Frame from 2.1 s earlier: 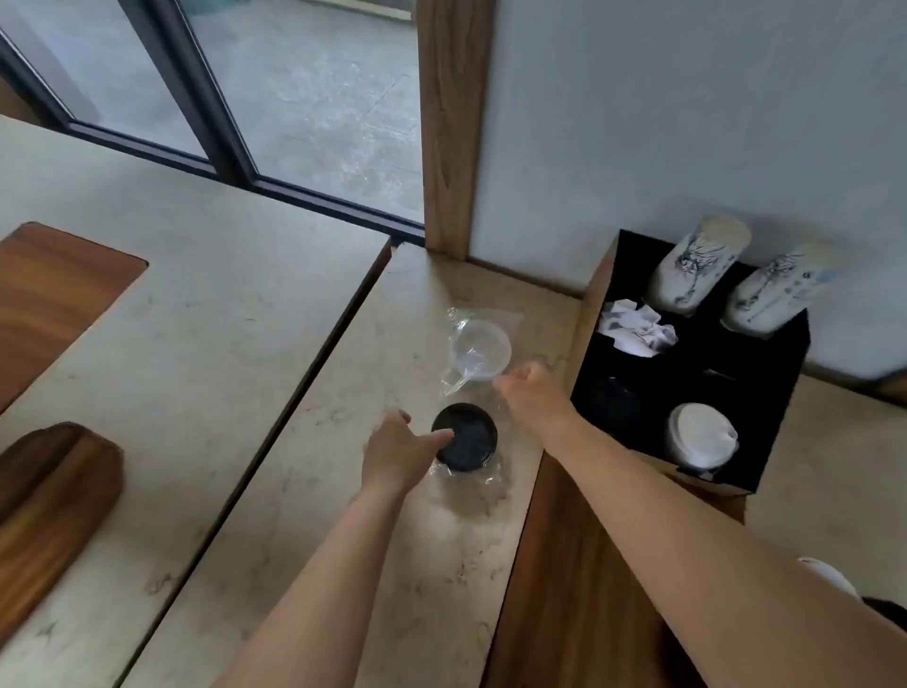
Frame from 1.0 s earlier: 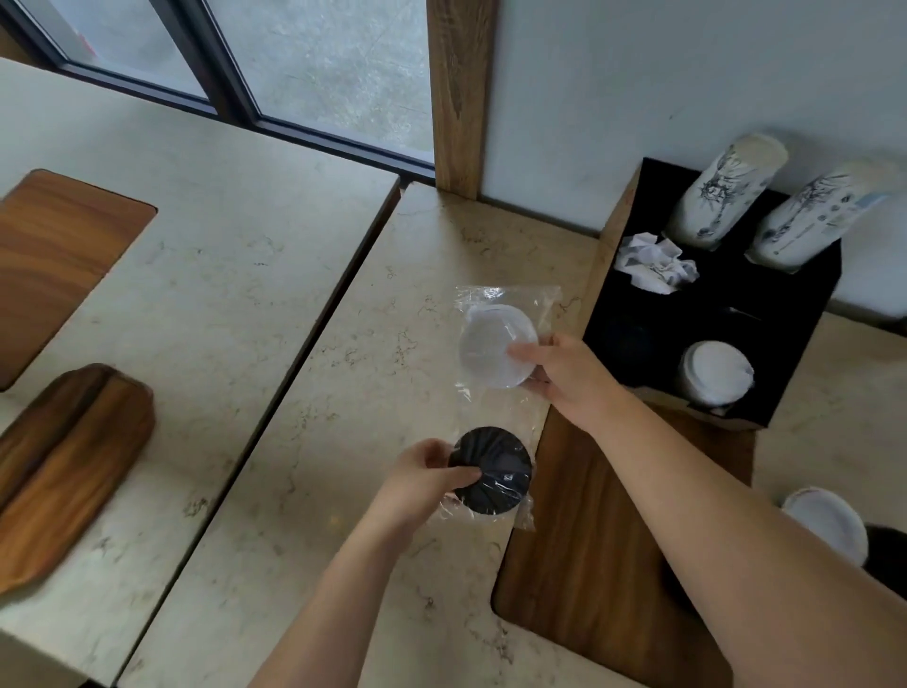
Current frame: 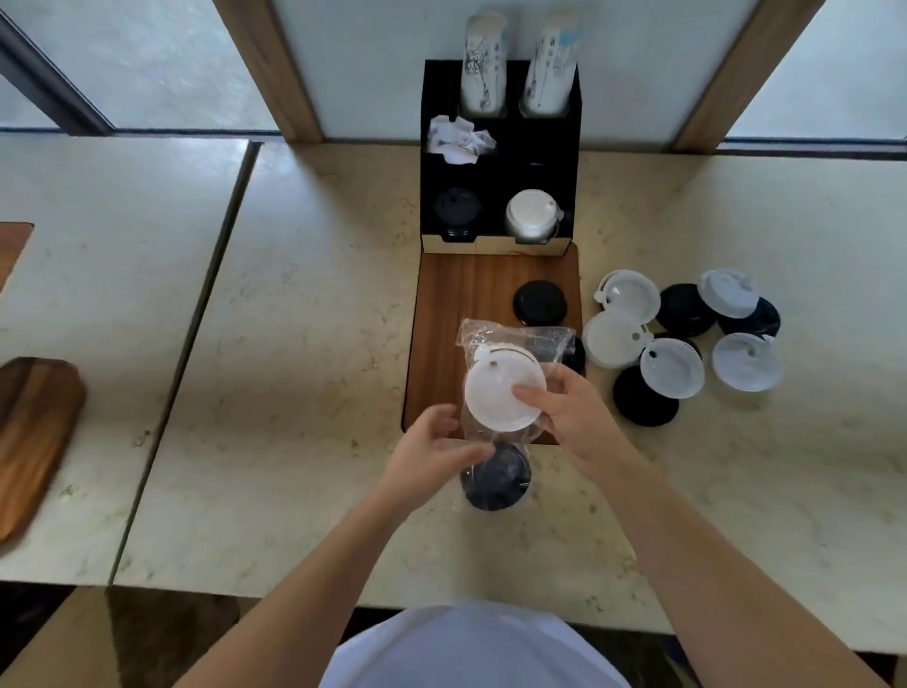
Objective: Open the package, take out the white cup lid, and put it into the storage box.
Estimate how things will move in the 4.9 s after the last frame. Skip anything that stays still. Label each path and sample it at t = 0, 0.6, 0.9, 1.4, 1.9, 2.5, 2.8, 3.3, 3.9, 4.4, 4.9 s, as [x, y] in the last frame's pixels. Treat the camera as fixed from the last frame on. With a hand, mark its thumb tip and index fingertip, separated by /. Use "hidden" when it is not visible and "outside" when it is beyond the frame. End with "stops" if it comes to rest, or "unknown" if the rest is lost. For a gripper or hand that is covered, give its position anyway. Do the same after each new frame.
clear plastic bag: [506, 414] [488, 446] [480, 438] [472, 455] [470, 454] [464, 461] [463, 456] [466, 462] [463, 450] stops
white cup lid: [505, 390] [488, 427] [488, 425] [494, 437] [495, 435] [481, 436] [481, 436] [478, 437] stops
black cup lid: [496, 477] [487, 512] [465, 502] [452, 514] [448, 509] [436, 516] [444, 514] [445, 521] [444, 516] stops
left hand: [496, 445]/[458, 406] [477, 403]/[473, 386] [478, 390]/[477, 387] [494, 400]/[488, 407] [497, 397]/[488, 405] [479, 408]/[477, 401] [478, 399]/[478, 403] [475, 406]/[473, 407] stops
right hand: [512, 390]/[519, 375] [513, 411]/[542, 363] [510, 382]/[517, 356] [464, 382]/[481, 366] [473, 370]/[475, 372] [498, 351]/[502, 362] [474, 389]/[498, 374] [502, 367]/[506, 377] [496, 384]/[517, 360] [517, 390]/[520, 391] [518, 371]/[517, 377]

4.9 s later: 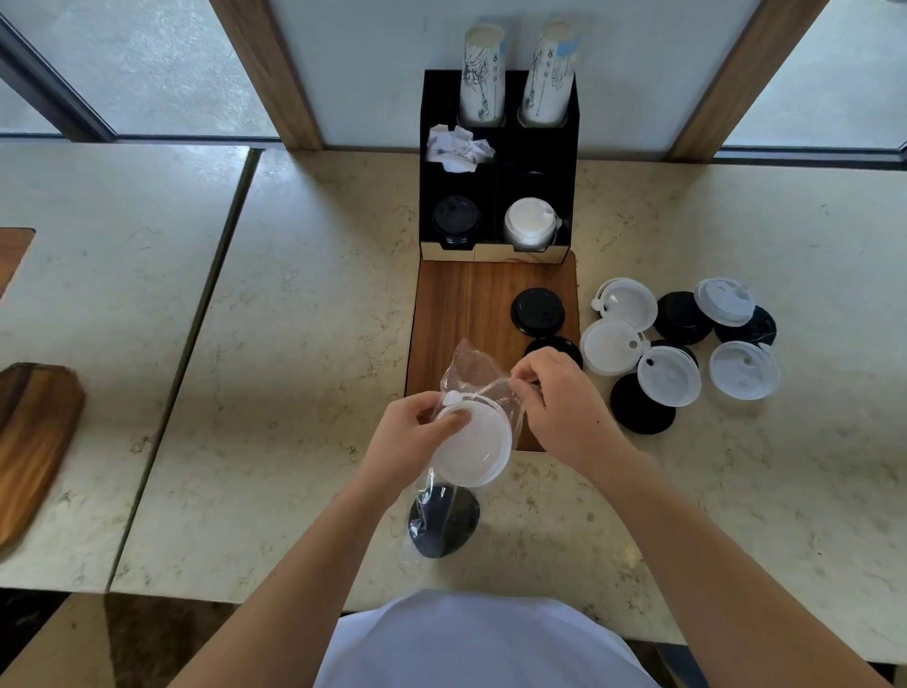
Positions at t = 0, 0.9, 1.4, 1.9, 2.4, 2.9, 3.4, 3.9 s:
clear plastic bag: [462, 451] [465, 448] [461, 457] [459, 458] [456, 457] [457, 456] [460, 448] [453, 434]
white cup lid: [471, 441] [471, 449] [473, 448] [472, 446] [468, 452] [483, 438] [499, 421] [537, 394]
black cup lid: [444, 519] [432, 516] [431, 511] [429, 509] [422, 504] [422, 501] [420, 492] [398, 483]
left hand: [468, 411]/[470, 413] [474, 422]/[474, 412] [482, 427]/[480, 401] [480, 419]/[478, 395] [483, 424]/[479, 398] [478, 458]/[471, 407] [428, 465]/[437, 453] [404, 454]/[411, 437]
right hand: [515, 379]/[514, 385] [550, 388]/[549, 396] [491, 404]/[488, 392] [496, 404]/[488, 395] [500, 430]/[486, 417] [508, 427]/[505, 424] [515, 403]/[524, 411] [546, 374]/[555, 383]

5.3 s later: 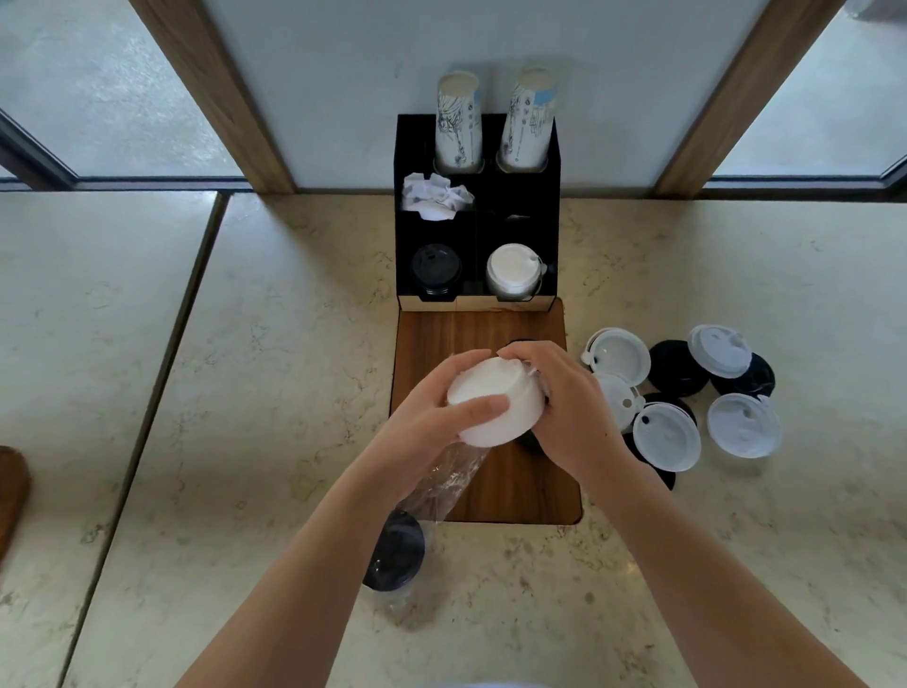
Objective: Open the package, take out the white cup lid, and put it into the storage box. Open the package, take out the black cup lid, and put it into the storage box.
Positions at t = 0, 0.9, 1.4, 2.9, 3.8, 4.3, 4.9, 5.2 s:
clear plastic bag: [439, 489] [442, 453] [442, 453] [436, 454] [488, 519] [500, 517] [475, 530] [448, 526]
white cup lid: [495, 401] [500, 271] [522, 251] [513, 264] stops
black cup lid: [390, 552] [386, 548] [386, 548] [386, 548] [426, 519] [441, 510] [452, 515] [470, 518]
left hand: [509, 402]/[497, 354] [521, 301]/[487, 248] [525, 286]/[510, 230] [355, 539]/[329, 547] [396, 535]/[400, 527] [410, 527]/[417, 507] [391, 502]/[402, 506] [355, 513]/[364, 517]
right hand: [508, 393]/[504, 353] [530, 312]/[530, 291] [533, 294]/[530, 296] [502, 391]/[482, 387] [486, 527]/[465, 514] [464, 509]/[466, 489] [475, 525]/[468, 529] [489, 539]/[485, 521]

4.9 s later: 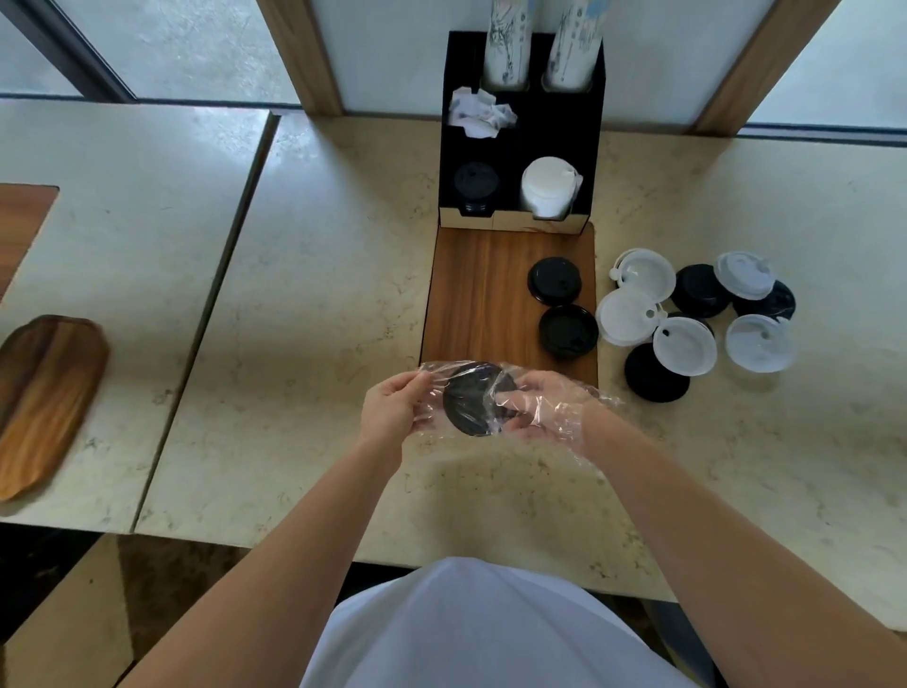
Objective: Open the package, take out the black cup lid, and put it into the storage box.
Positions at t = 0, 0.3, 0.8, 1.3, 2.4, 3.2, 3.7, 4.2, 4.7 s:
clear plastic bag: [503, 404] [475, 410] [451, 371] [439, 376] [427, 345] [418, 349] stops
black cup lid: [480, 399] [496, 404] [558, 347] [536, 336] [493, 308] [474, 266] [481, 212] [485, 187] [466, 166]
left hand: [429, 376]/[439, 379] [394, 391]/[402, 394] [356, 391]/[326, 381] [448, 365]/[433, 354] [417, 329]/[396, 292] [477, 258]/[464, 254] [465, 220]/[467, 213] [459, 199]/[457, 189] [466, 192]/[469, 180]
right hand: [504, 396]/[498, 399] [515, 410]/[513, 398] [570, 351]/[577, 347] [551, 329]/[552, 322] [503, 311]/[508, 305] [484, 272]/[492, 265] [470, 229]/[490, 198] [491, 191]/[505, 171] [477, 161]/[484, 143]

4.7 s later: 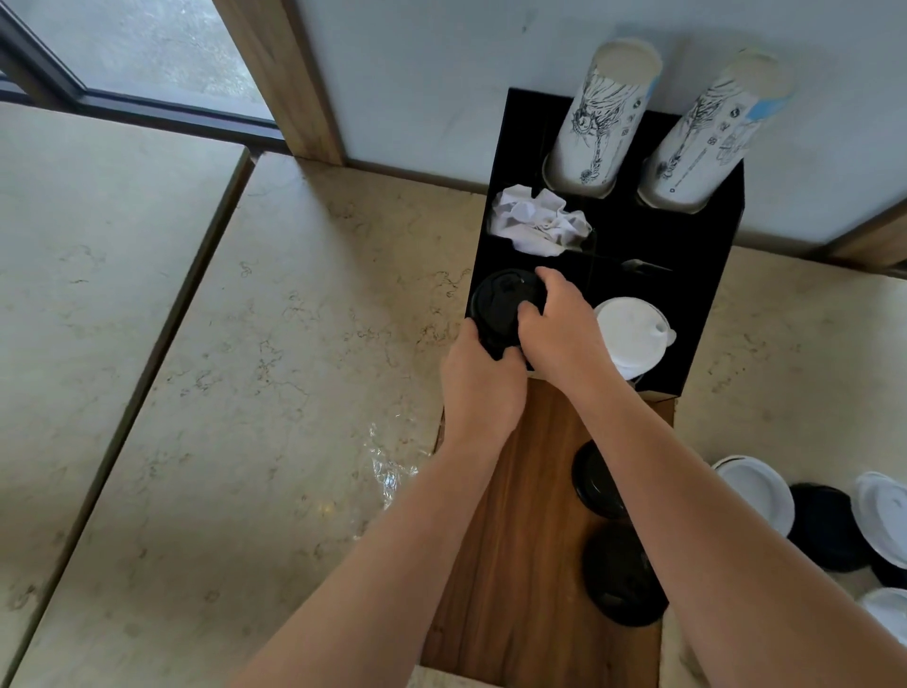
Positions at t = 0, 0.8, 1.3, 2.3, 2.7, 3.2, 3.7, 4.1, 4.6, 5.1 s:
clear plastic bag: [397, 489] [397, 489] [397, 489] [454, 540] [403, 544] [239, 557] [244, 544] [302, 542] [204, 513] [167, 530]
left hand: [504, 352]/[511, 334] [505, 342]/[500, 353] [337, 503]/[323, 502] [370, 664]/[384, 635] [338, 668]/[339, 644] [126, 646]/[159, 649] outside [269, 620]/[252, 623] [160, 627]/[163, 641] [173, 644]/[196, 668]
right hand: [525, 299]/[538, 264] [529, 310]/[538, 295] [467, 386]/[478, 367] [531, 498]/[520, 488] [496, 493]/[487, 504] [313, 465]/[307, 473] [335, 476]/[342, 476] [419, 495]/[418, 493] [325, 440]/[320, 437] [331, 504]/[322, 500]

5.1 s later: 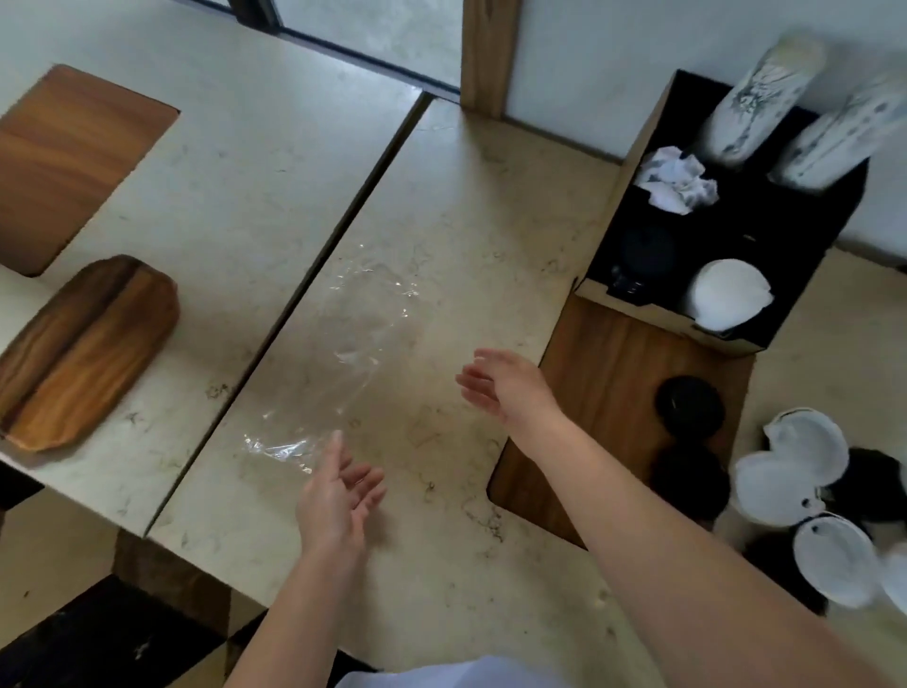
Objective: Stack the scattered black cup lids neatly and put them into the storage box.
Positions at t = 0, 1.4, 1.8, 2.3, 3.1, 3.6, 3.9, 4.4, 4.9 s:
black cup lid: [689, 482] [661, 459] [650, 444] [642, 433] [684, 477] [697, 481] [712, 483] [718, 524] [746, 544]
black cup lid: [689, 407] [689, 407] [689, 408] [708, 430] [706, 470] [782, 504] [754, 488] [720, 520] [747, 535]
black cup lid: [782, 570] [782, 570] [782, 570] [782, 570] [782, 570] [782, 570] [782, 570] [782, 570] [803, 563]
white cup lid: [836, 560] [836, 560] [836, 560] [836, 560] [836, 560] [836, 560] [836, 560] [836, 560] outside
left hand: [341, 440]/[353, 462] [690, 446]/[669, 452] [654, 416]/[693, 434] [649, 408]/[679, 420] [702, 439]/[724, 461] [709, 426]/[727, 457] [716, 428]/[738, 454] [747, 490]/[753, 495] [777, 503]/[785, 510]
right hand: [479, 365]/[472, 360] [729, 454]/[732, 437] [667, 431]/[713, 376] [690, 438]/[729, 418] [708, 529]/[746, 416] [789, 510]/[780, 475] [807, 483]/[776, 500] [801, 546]/[785, 578] [787, 598]/[806, 596]

